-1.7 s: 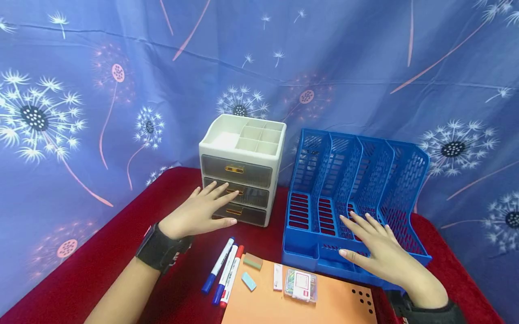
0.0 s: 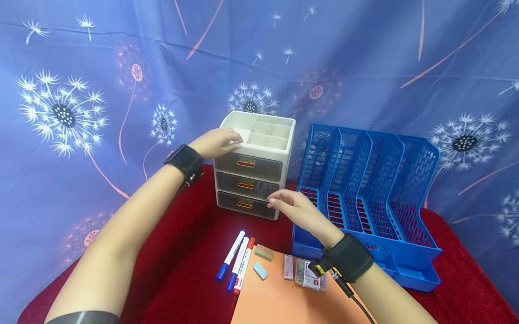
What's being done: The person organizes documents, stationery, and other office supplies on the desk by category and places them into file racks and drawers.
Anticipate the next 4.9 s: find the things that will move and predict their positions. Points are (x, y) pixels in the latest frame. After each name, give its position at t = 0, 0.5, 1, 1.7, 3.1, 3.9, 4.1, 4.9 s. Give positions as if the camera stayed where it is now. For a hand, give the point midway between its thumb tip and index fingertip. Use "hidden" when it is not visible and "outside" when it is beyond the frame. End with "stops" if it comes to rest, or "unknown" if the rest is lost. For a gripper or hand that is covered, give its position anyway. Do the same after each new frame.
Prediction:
translucent gray drawer with gold handle: (247, 165) (247, 165) (247, 165) (246, 162) (237, 178) stops
right hand: (274, 202) (255, 185) (248, 168) (247, 163) (234, 188) (238, 205) (248, 215) (260, 249)

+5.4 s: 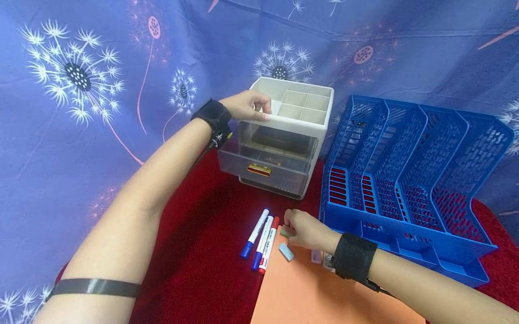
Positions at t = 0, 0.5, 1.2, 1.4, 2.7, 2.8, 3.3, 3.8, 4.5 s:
tan and green eraser: (287, 231) (288, 232) (291, 229) (293, 222) (285, 143) (283, 144) (274, 157) stops
right hand: (290, 237) (292, 236) (299, 233) (300, 224) (295, 144) (292, 146) (283, 156) stops

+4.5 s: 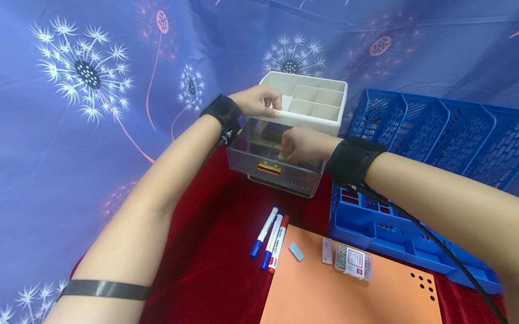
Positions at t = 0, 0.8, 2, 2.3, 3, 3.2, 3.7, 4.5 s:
right hand: (292, 156) (312, 146) (328, 200) (326, 229) (325, 257) (328, 261) (328, 255) (330, 255)

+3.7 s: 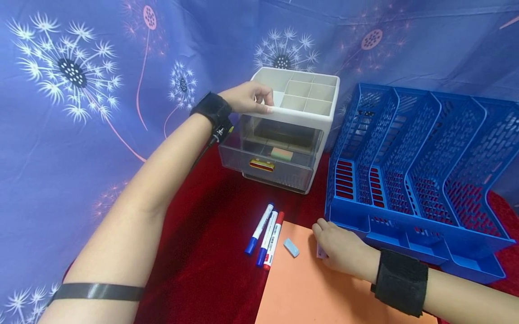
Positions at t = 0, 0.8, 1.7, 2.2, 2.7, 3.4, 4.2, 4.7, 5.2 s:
small pink rectangular case: (321, 248) (321, 247) (314, 233) (305, 205) (297, 150) (294, 156) hidden hidden (297, 160)
right hand: (323, 251) (324, 251) (315, 240) (307, 209) (299, 153) (301, 156) (302, 160) (299, 155) (295, 144)

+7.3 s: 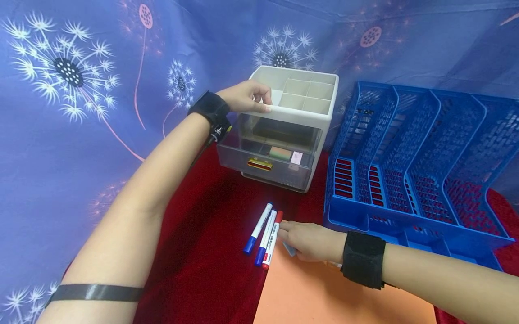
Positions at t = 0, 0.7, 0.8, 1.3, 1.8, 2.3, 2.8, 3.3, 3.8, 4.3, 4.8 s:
light blue eraser: (289, 248) (288, 248) (288, 248) (286, 249) (280, 231) (271, 202) (266, 166) (268, 142) (260, 148) (257, 153) (257, 154)
right hand: (288, 251) (288, 254) (286, 254) (288, 257) (284, 240) (273, 211) (271, 167) (273, 142) (266, 148) (264, 153) (266, 155)

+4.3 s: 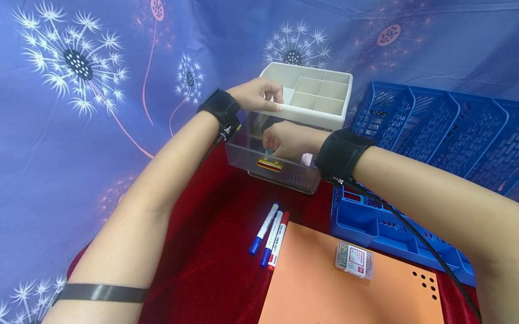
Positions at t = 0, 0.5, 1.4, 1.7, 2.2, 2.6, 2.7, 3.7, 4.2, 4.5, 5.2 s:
translucent gray drawer with gold handle: (274, 156) (274, 156) (274, 156) (274, 156) (274, 156) (274, 155) (274, 155) (283, 142) (289, 132) (290, 129) (291, 127)
right hand: (275, 153) (277, 155) (277, 150) (279, 144) (269, 171) (268, 175) (269, 174) (282, 148) (284, 138) (286, 134) (288, 131)

